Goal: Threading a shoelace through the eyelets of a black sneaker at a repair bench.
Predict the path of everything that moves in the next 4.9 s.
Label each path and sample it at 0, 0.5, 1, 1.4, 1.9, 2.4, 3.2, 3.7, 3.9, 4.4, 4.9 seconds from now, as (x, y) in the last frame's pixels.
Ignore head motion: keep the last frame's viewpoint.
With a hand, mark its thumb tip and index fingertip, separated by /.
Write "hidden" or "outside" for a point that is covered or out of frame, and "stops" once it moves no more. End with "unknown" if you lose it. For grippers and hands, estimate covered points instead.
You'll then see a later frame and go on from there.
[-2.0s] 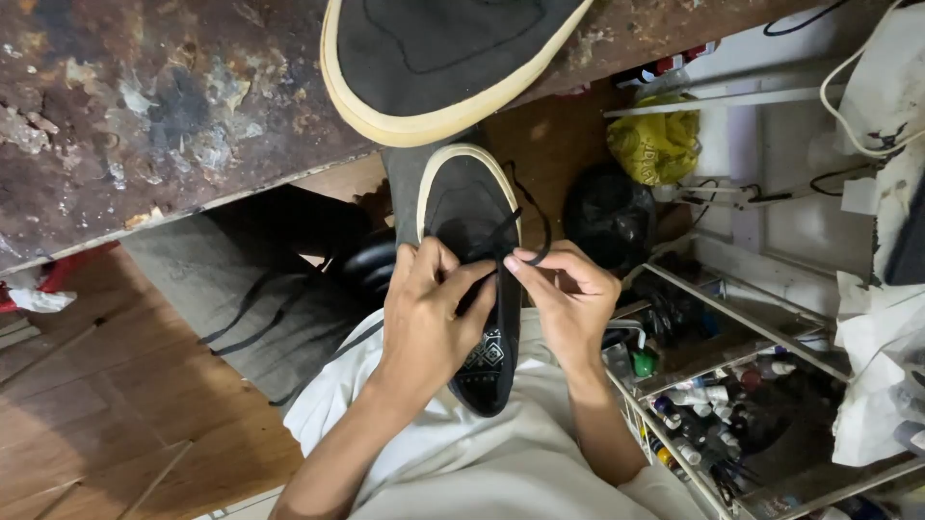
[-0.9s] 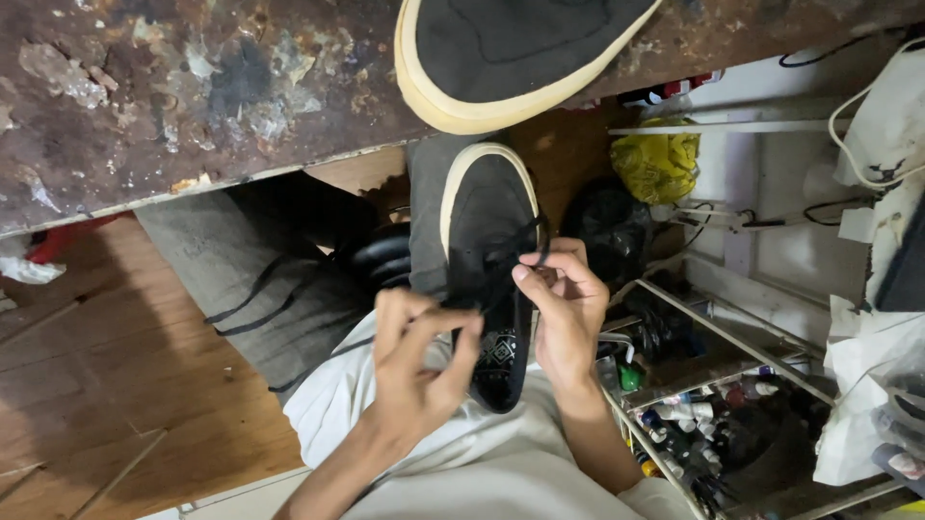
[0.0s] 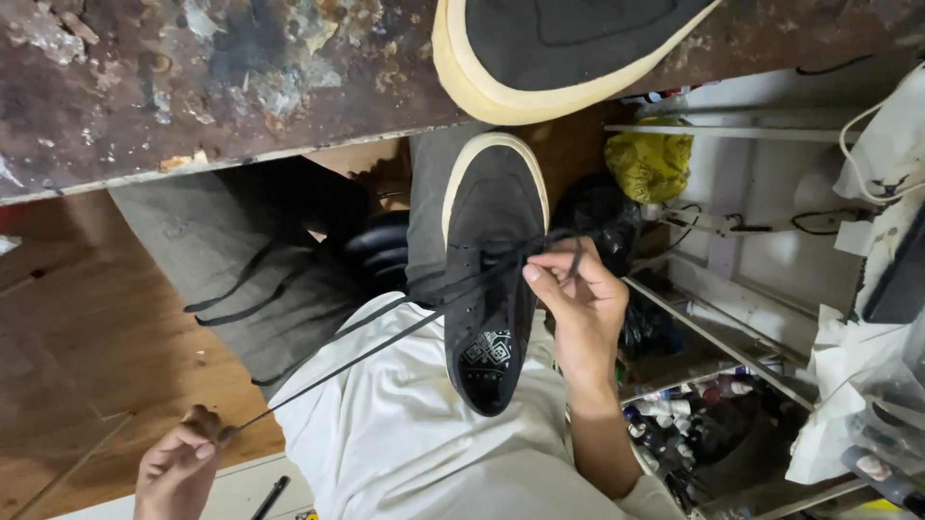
black sneaker with cream sole: (491, 269) (496, 272) (496, 275) (494, 275) (493, 276) (496, 275) (488, 279) (478, 280) (461, 286) (439, 300) (428, 312)
black shoelace: (462, 296) (464, 296) (500, 268) (496, 269) (494, 267) (495, 271) (477, 278) (439, 304) (430, 312) (424, 323) (364, 343)
left hand: (209, 452)/(204, 458) (213, 367)/(209, 368) (477, 316)/(467, 305) (491, 356)/(486, 345) (488, 365)/(488, 360) (484, 416)/(479, 416) (448, 309)/(441, 281) (428, 326)/(427, 295) (425, 354)/(413, 308) (386, 348)/(411, 315) (212, 394)/(215, 379)
right hand: (527, 271)/(532, 263) (569, 262)/(585, 251) (583, 269)/(571, 282) (551, 256)/(573, 248) (561, 255)/(558, 250) (513, 289)/(547, 273) (517, 283)/(525, 268) (458, 298)/(448, 296) (453, 292)/(445, 309) (453, 283)/(448, 308) (492, 278)/(480, 305)

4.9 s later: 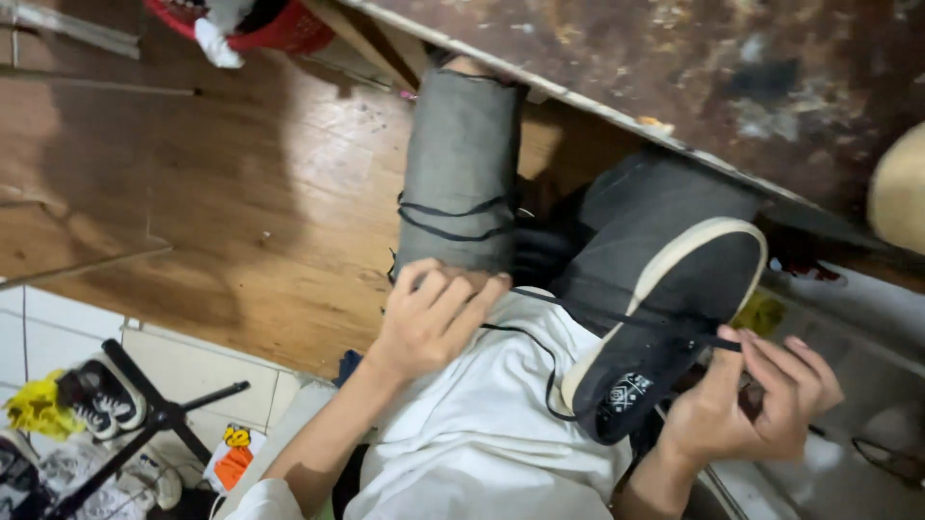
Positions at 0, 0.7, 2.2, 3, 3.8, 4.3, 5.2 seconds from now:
black sneaker with cream sole: (665, 326) (654, 327) (676, 322) (695, 321) (697, 313) (690, 318) (701, 317)
black shoelace: (636, 321) (575, 304) (608, 261) (684, 290) (683, 300) (670, 300) (653, 301)
left hand: (490, 286)/(504, 276) (326, 265)/(328, 260) (604, 309)/(598, 296) (687, 292)/(675, 287) (701, 315)/(685, 285) (661, 300)/(639, 299) (655, 271)/(640, 273)
right hand: (758, 333)/(737, 348) (766, 326)/(760, 326) (705, 293)/(768, 286) (689, 318)/(697, 313) (691, 320)/(690, 322) (742, 418)/(751, 423) (727, 379)/(738, 363)

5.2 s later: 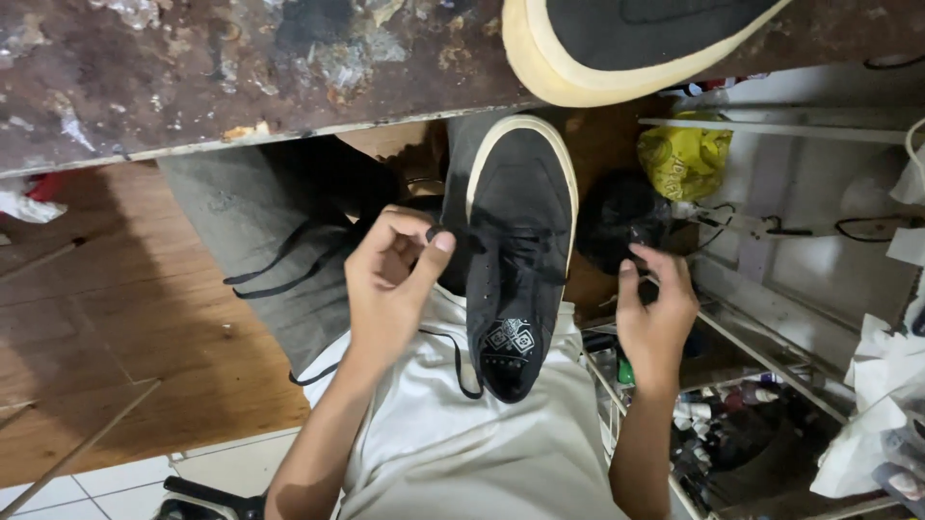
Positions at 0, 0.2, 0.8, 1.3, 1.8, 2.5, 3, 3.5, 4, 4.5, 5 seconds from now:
black shoelace: (499, 246) (497, 254) (493, 254) (500, 252) (507, 259) (504, 259) (502, 259) (509, 251) (527, 255) (535, 258) (528, 258)
left hand: (447, 234)/(434, 245) (470, 261)/(457, 254) (435, 250)/(429, 240) (444, 249)/(452, 240) (456, 265)/(448, 281) (490, 297)/(442, 270) (495, 299)/(469, 262) (483, 295)/(457, 263) (505, 289)/(509, 256) (508, 260)/(518, 247) (501, 270)/(476, 257)
right hand: (632, 269)/(635, 247) (554, 280)/(567, 260) (544, 290)/(548, 289) (561, 297)/(560, 288) (568, 301)/(566, 304) (587, 315)/(586, 321) (646, 353)/(650, 356) (691, 329)/(694, 337) (755, 324)/(762, 327) (734, 336)/(744, 334) (748, 350)/(754, 347)

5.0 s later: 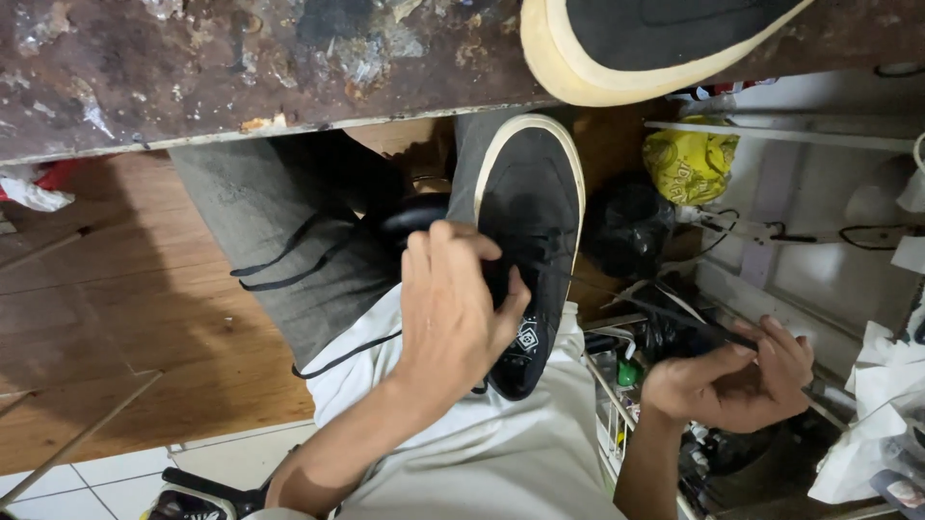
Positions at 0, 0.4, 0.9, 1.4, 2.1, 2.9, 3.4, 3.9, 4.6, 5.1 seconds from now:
black sneaker with cream sole: (528, 253) (526, 252) (531, 251) (534, 252) (538, 249) (548, 249) (556, 251) (559, 254) (537, 254) (528, 258)
black shoelace: (538, 260) (539, 260) (545, 260) (551, 267) (550, 259) (521, 265) (501, 269) (510, 258) (544, 255) (548, 252)
left hand: (511, 271)/(488, 257) (502, 262)/(520, 248) (530, 259)/(533, 274) (533, 263)/(538, 276) (528, 272)/(524, 283) (526, 267)/(526, 282) (528, 271)/(526, 290) (553, 264)/(554, 262) (542, 278)/(545, 281) (531, 280)/(542, 280)
right hand: (754, 356)/(760, 353) (769, 361)/(772, 353) (563, 289)/(579, 276) (566, 263)/(564, 264) (612, 226)/(607, 226) (601, 253)/(591, 256) (565, 267)/(561, 278) (554, 268)/(553, 274) (662, 238)/(657, 245) (606, 267)/(607, 257)

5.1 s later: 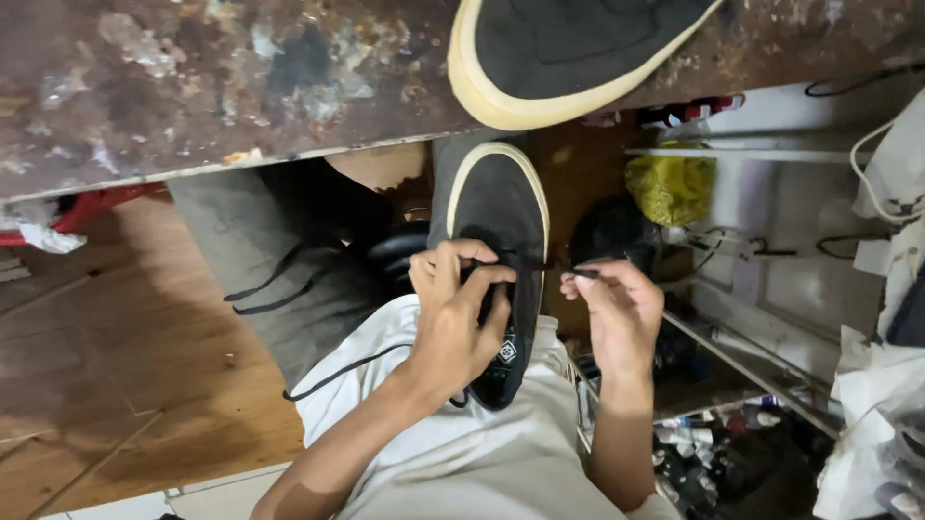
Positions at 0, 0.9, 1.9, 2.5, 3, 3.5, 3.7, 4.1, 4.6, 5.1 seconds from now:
black sneaker with cream sole: (497, 267) hidden hidden (465, 247) (501, 259) (491, 262) stops
black shoelace: (520, 264) hidden hidden (481, 249) (511, 264) stops

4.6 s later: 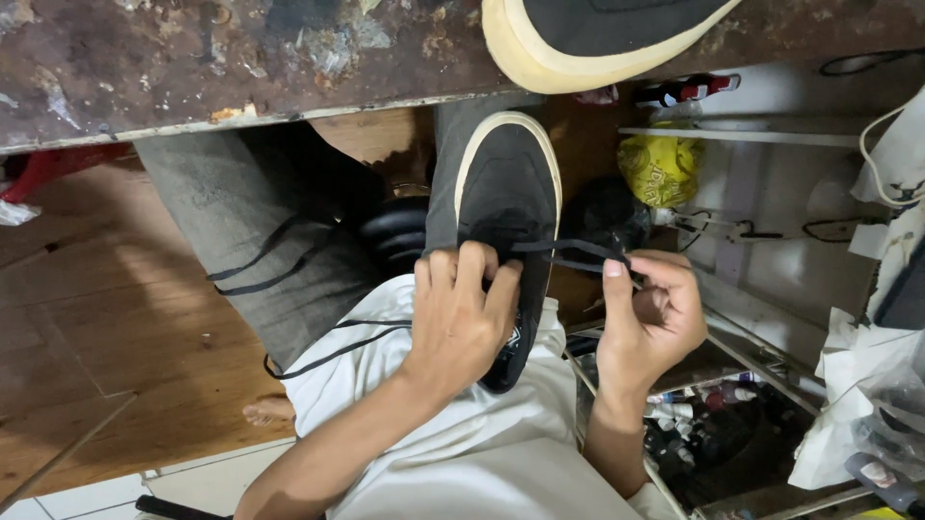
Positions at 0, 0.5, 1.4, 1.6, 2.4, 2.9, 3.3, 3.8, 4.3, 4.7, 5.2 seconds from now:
black shoelace: (535, 248) (535, 249) (522, 254) (517, 259) (505, 312) (460, 351) (457, 343) (431, 294) (399, 288) (403, 297) (407, 288)
left hand: (507, 265)/(511, 272) (500, 265)/(503, 273) (492, 333)/(482, 328) (481, 377)/(473, 366) (450, 473)/(446, 465) (477, 388)/(446, 383) (466, 376)/(451, 376) (356, 346)/(352, 330) (254, 344)/(198, 372) (84, 386)/(42, 365) (236, 278)/(191, 245)
right hand: (616, 260)/(631, 260) (619, 261)/(633, 264) (568, 250)/(587, 259) (553, 250)/(570, 253) (532, 256)/(539, 259) (512, 285)/(527, 266) (520, 281)/(520, 276) (507, 267)/(511, 255) (506, 255)/(509, 259) stops

